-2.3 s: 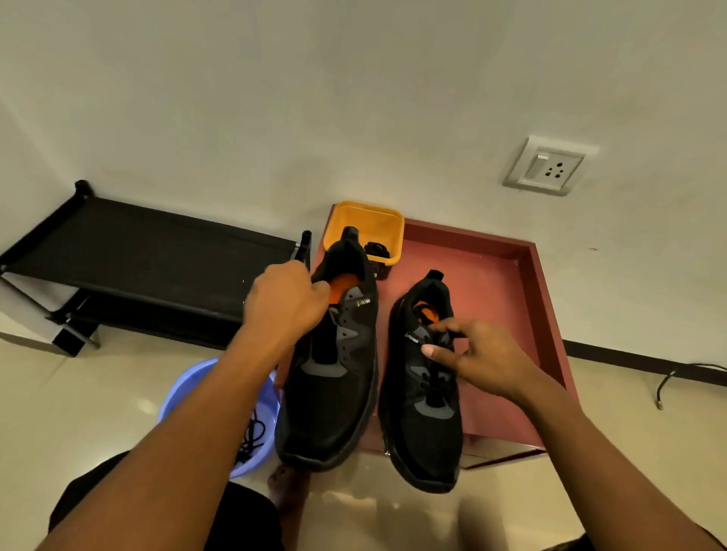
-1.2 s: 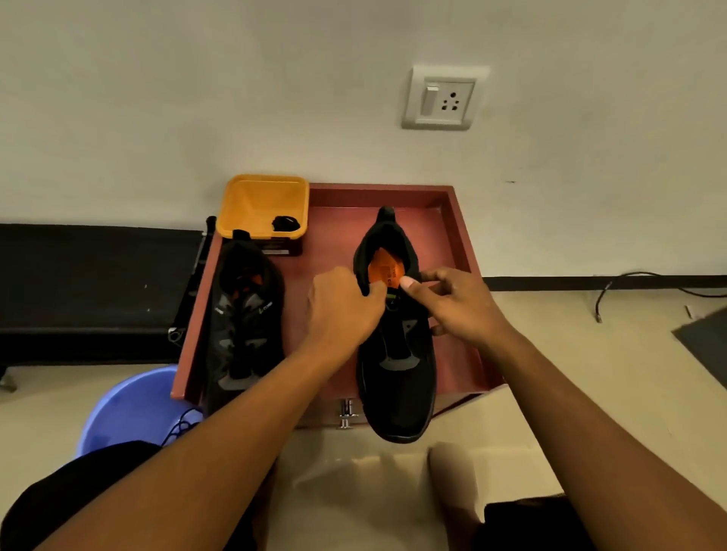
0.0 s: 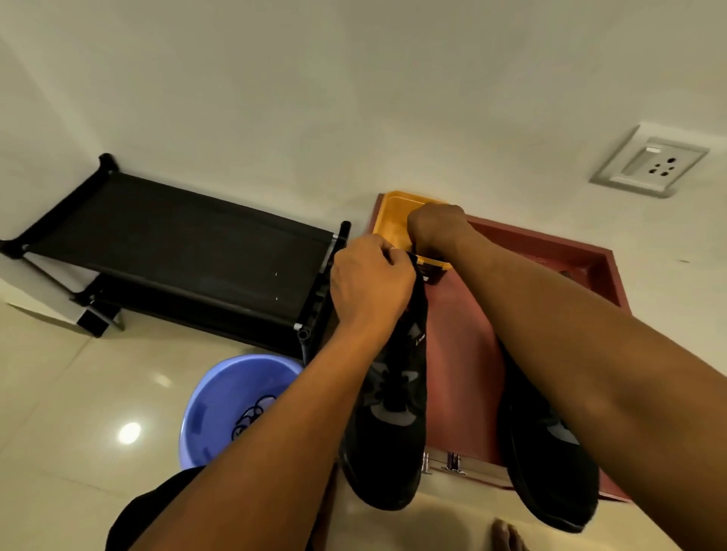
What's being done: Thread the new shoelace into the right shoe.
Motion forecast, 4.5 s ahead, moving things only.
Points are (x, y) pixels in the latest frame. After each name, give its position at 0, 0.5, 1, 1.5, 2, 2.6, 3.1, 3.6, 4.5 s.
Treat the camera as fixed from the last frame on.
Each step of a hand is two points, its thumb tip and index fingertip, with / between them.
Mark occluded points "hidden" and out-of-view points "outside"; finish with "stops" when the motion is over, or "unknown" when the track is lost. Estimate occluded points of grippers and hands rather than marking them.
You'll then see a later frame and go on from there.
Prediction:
black sneaker with orange insole: (548, 437) (548, 437) (548, 437) (548, 437) (548, 437) (548, 437) (548, 437) (559, 382) (560, 373)
black sneaker, fully laced: (389, 386) (390, 367) stops
black shoelace: hidden (493, 268) outside hidden outside outside outside (608, 520) (626, 516)
left hand: (390, 247)/(396, 264) (437, 260)/(447, 250) outside unknown
right hand: (425, 241)/(425, 241) (497, 262)/(499, 242) outside unknown

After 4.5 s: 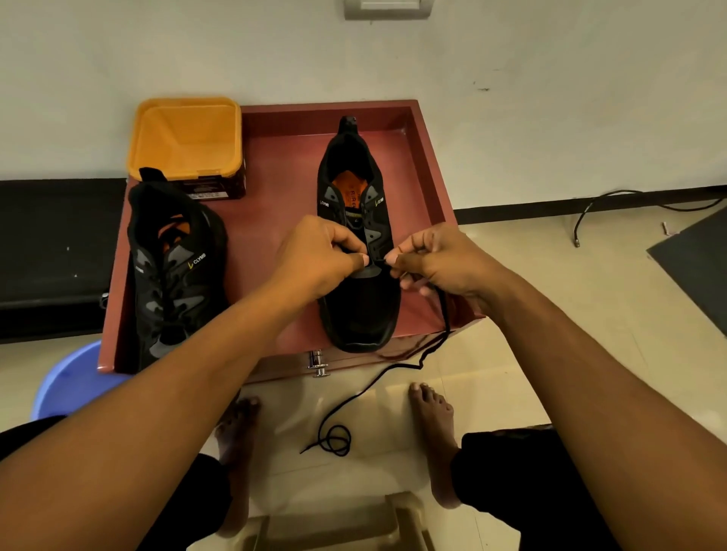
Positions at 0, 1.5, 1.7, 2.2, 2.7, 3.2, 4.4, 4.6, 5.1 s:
black sneaker with orange insole: (357, 241) (354, 236) (355, 231) (355, 242) (349, 239) (351, 244) (347, 245) (348, 247) (343, 252)
black shoelace: (434, 343) (414, 344) (411, 342) (404, 344) (393, 342) (392, 346) (388, 345) stops
left hand: (366, 258)/(364, 257) (365, 260)/(367, 264) (356, 266)/(366, 267) (321, 240)/(324, 248) (331, 238)/(332, 242) (333, 261)/(326, 245) (337, 274)/(327, 251) (338, 257)/(329, 257) (296, 303)/(294, 303)
right hand: (391, 258)/(389, 264) (369, 248)/(381, 256) (376, 246)/(387, 254) (370, 249)/(383, 252) (345, 245)/(347, 239) (359, 254)/(359, 256) (365, 242)/(350, 243) (332, 228)/(344, 243) (330, 226)/(343, 239)

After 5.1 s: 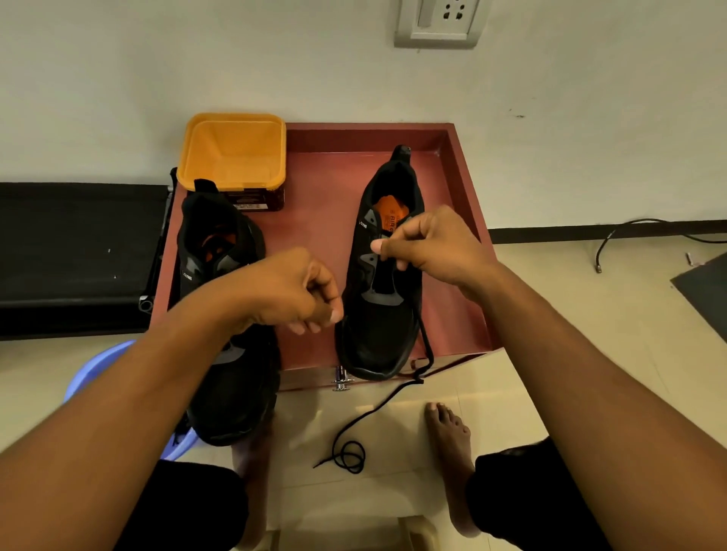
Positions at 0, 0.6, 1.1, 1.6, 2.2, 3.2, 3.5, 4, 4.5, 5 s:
black sneaker with orange insole: (384, 270) (392, 266) (399, 264) (400, 266) (405, 262) stops
black shoelace: (427, 361) (425, 365) (432, 362) (436, 366) (447, 362) (448, 359) (450, 359) (455, 356) stops
left hand: (337, 319)/(335, 318) (375, 307)/(354, 320) (388, 312)/(356, 320) (394, 296)/(359, 308) (400, 288)/(370, 300) (408, 314)/(366, 325) (395, 337)/(372, 339) (414, 282)/(389, 293) (413, 287)/(373, 297) (407, 295)/(368, 306)
right hand: (373, 245)/(384, 258) (376, 252)/(392, 259) (380, 248)/(396, 256) (381, 246)/(398, 257) (390, 241)/(402, 252) stops

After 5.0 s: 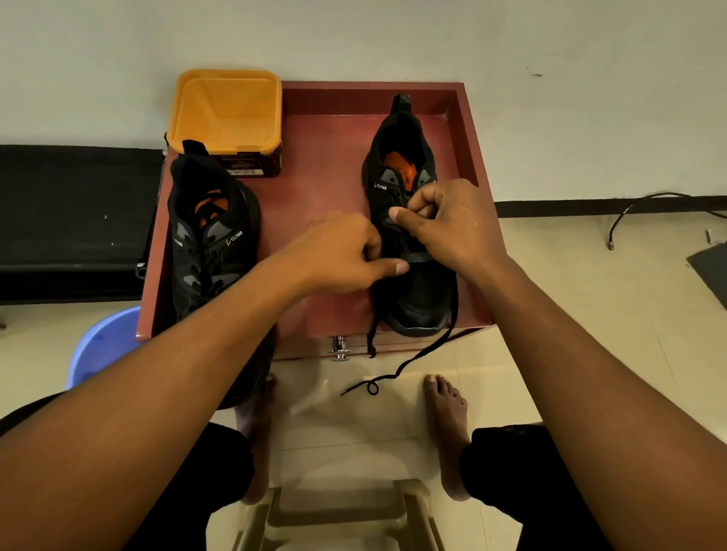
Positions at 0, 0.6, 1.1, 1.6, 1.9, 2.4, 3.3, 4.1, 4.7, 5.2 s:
black shoelace: (451, 324) (453, 327) (455, 319) (456, 324) (456, 315) (458, 300) hidden hidden hidden (460, 366)
left hand: (405, 266)/(364, 275) (401, 284)/(378, 291) (413, 247)/(384, 257) (391, 267)/(380, 273) (384, 267)/(385, 259) (372, 271)/(371, 258) unknown
right hand: (391, 205)/(406, 221) (390, 208)/(404, 222) (414, 206)/(428, 213) (417, 201)/(425, 210) (439, 244)/(447, 253) (446, 252)/(446, 249) unknown

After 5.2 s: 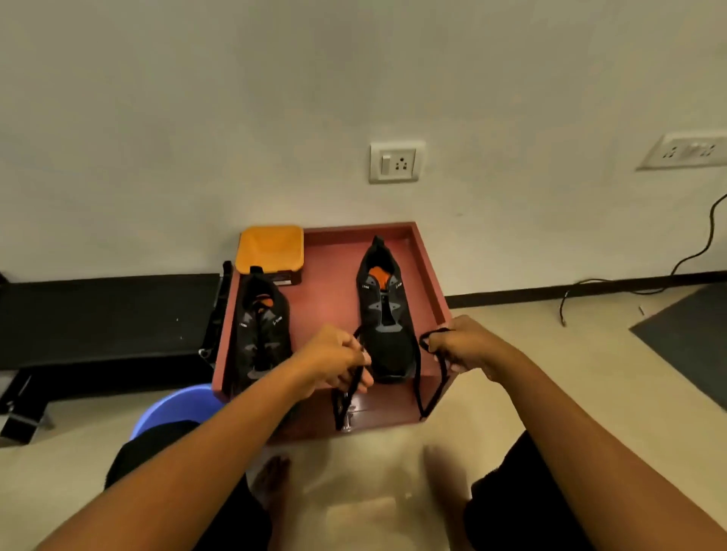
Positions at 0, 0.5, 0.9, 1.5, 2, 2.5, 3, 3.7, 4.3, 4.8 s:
black shoelace: (420, 381) (413, 364) (413, 361) (415, 360) (416, 361) (415, 360) (421, 356) (436, 267) (494, 154) (502, 38)
left hand: (366, 360)/(366, 365) (368, 306)/(362, 315) (373, 322)/(372, 322) (373, 312)/(363, 328) (371, 333)/(366, 336) (376, 322)/(366, 330) (360, 323)/(358, 320) (390, 192)/(389, 216) outside unknown
right hand: (434, 349)/(434, 350) (400, 299)/(407, 304) (383, 316)/(396, 313) (384, 312)/(396, 312) (385, 309)/(396, 312) (396, 325)/(402, 322) (413, 323)/(411, 322) (443, 203)/(435, 225) outside unknown

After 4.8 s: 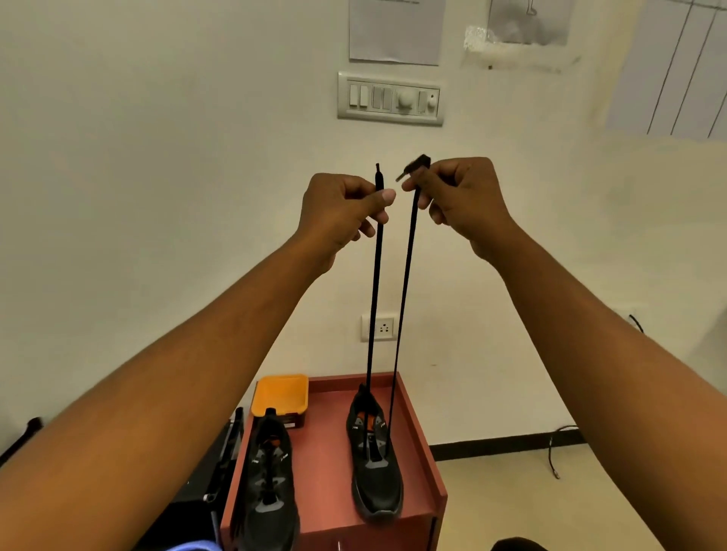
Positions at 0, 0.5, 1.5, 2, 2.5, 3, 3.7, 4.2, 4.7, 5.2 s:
black shoelace: (402, 304) (405, 301) (403, 489) (402, 497) (401, 493) (403, 500) (405, 300) (404, 290) (402, 295) (410, 468)
left hand: (388, 191)/(383, 201) (393, 189)/(397, 209) (366, 450)/(354, 464) (360, 464)/(359, 466) (360, 456)/(352, 470) (347, 406)/(351, 412) (390, 162)/(389, 160) (393, 140)/(392, 137) (383, 161)/(388, 165) (345, 403)/(359, 405)
right hand: (417, 165)/(410, 187) (420, 153)/(414, 194) (375, 440)/(389, 446) (371, 449)/(381, 452) (374, 433)/(385, 447) (415, 400)/(409, 403) (433, 160)/(423, 166) (412, 138)/(411, 137) (412, 140)/(408, 143) (406, 379)/(395, 384)

